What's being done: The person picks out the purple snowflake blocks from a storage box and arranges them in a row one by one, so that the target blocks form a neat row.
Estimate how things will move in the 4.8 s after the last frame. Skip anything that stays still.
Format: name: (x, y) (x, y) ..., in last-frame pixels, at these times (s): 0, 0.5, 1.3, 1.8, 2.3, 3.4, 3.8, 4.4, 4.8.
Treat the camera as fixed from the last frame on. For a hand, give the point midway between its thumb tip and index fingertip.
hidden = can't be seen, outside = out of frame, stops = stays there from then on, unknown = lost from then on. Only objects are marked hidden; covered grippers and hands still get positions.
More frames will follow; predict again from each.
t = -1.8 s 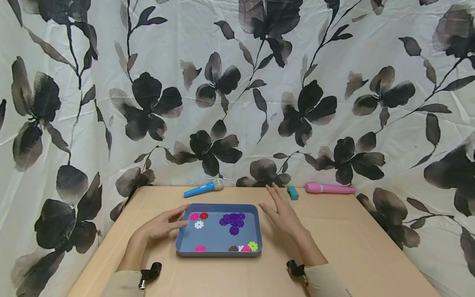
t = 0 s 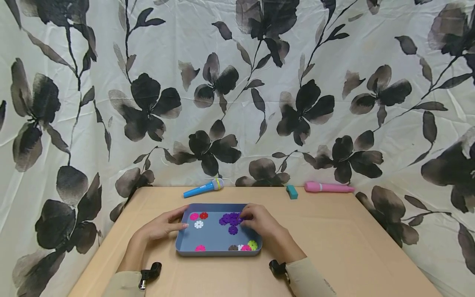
purple snowflake block: (240, 219) (260, 208) (267, 223) stops
purple snowflake block: hidden hidden hidden hidden hidden (234, 230) (234, 231) (233, 226) (247, 214)
right hand: (239, 223) (259, 209) (266, 225) (265, 228) (259, 204) (228, 230) (230, 234) (232, 229) (246, 216)

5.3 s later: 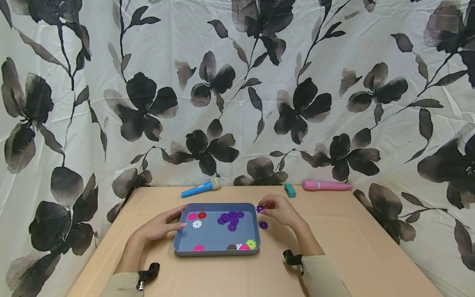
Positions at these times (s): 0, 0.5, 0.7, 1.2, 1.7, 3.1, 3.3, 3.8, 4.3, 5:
purple snowflake block: (260, 209) (270, 214) (272, 218) (272, 223) (272, 224) hidden hidden (272, 225) stops
right hand: (259, 211) (271, 215) (272, 220) (272, 225) (271, 227) (238, 211) (235, 214) (230, 221) (231, 225) (238, 218)

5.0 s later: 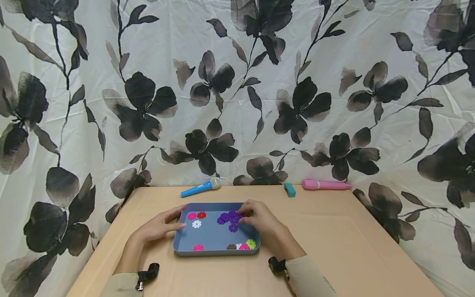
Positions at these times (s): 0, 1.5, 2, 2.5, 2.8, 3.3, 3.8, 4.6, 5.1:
purple snowflake block: (240, 215) (279, 210) (281, 221) stops
right hand: (237, 218) (279, 212) (280, 224) (280, 227) (279, 226) (272, 209) (257, 203) (233, 219) (230, 229)

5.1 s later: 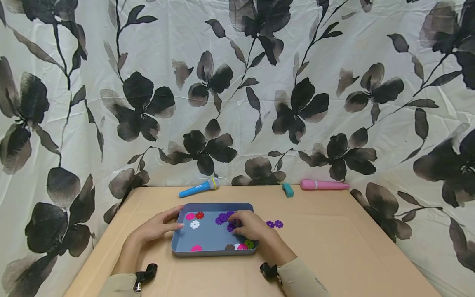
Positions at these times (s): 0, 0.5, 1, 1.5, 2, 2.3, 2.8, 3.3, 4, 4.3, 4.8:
purple snowflake block: (231, 228) (231, 228) (232, 229) (235, 226) (249, 215) (256, 211) (276, 207) (287, 213) (289, 222) stops
right hand: (228, 229) (228, 231) (229, 233) (232, 230) (246, 218) (253, 214) (274, 209) (286, 215) (287, 225) (287, 226) (283, 210)

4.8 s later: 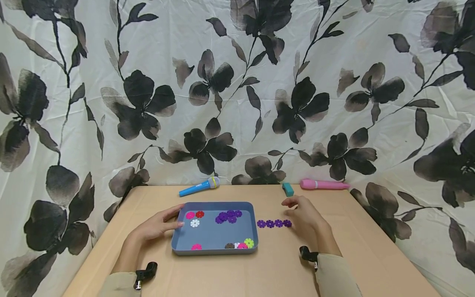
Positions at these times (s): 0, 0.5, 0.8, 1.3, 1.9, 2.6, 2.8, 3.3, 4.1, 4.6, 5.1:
purple snowflake block: (232, 219) (232, 219) (232, 219) (232, 219) (232, 219) (232, 219) (232, 219) (232, 219) (235, 221) (244, 216) (260, 210)
right hand: (283, 209) (259, 206) (248, 210) (235, 216) (229, 221) (229, 222) (229, 222) (229, 223) (231, 225) (242, 217) (260, 210)

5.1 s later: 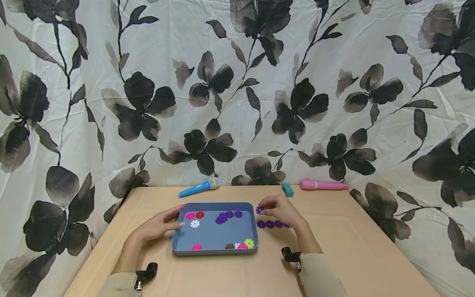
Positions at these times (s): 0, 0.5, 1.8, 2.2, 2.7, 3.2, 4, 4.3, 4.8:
purple snowflake block: (260, 210) (274, 207) (297, 221) stops
right hand: (259, 210) (274, 208) (297, 223) (296, 224) (280, 204) (263, 202) (235, 212) (233, 217) (236, 221)

